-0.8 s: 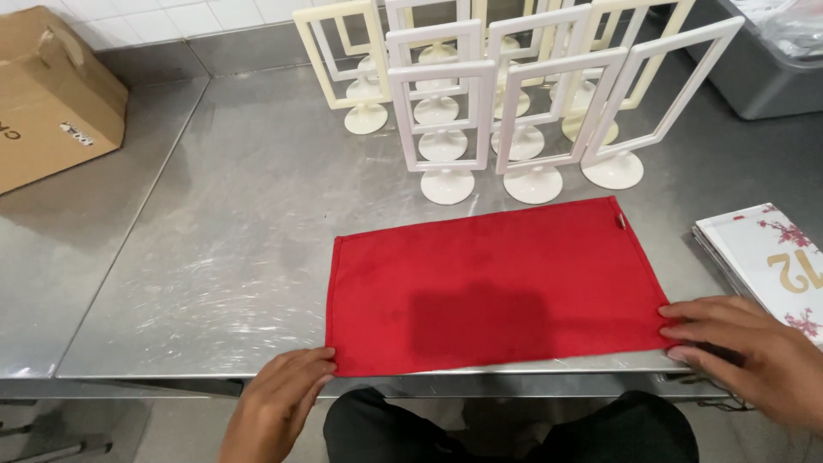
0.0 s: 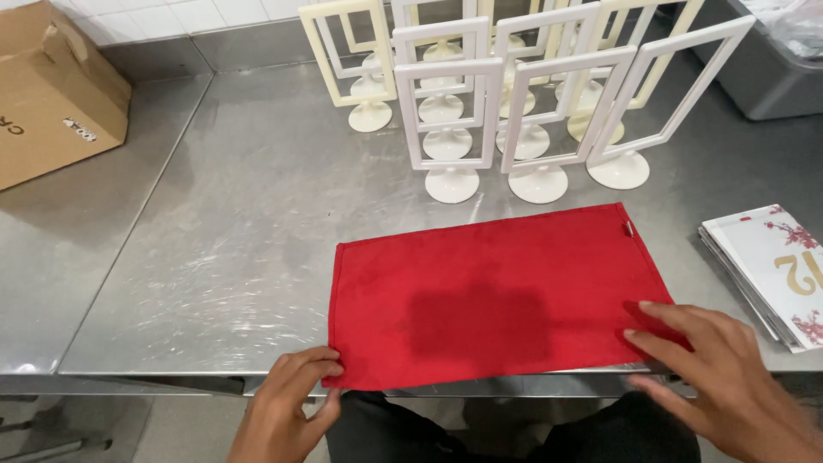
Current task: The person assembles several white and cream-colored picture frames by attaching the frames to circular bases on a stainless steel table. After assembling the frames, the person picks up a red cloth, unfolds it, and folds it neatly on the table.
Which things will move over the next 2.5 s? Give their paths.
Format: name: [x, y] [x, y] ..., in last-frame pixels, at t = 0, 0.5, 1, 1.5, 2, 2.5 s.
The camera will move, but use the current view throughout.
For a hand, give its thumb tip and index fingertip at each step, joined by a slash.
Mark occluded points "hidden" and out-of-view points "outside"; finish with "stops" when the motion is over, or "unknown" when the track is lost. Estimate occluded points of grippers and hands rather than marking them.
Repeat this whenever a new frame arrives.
red cloth: [499, 298] [506, 296] [509, 298] [506, 296] [556, 265] [524, 316]
left hand: [339, 389]/[342, 371] [486, 245]/[479, 223] [489, 239]/[474, 229] [480, 195]/[494, 199] [422, 216]/[421, 176] [401, 226]/[399, 199]
right hand: [643, 393]/[624, 332] [525, 412]/[534, 352] [518, 385]/[507, 357] [536, 376]/[542, 369] [707, 275]/[744, 291] [638, 203]/[657, 188]

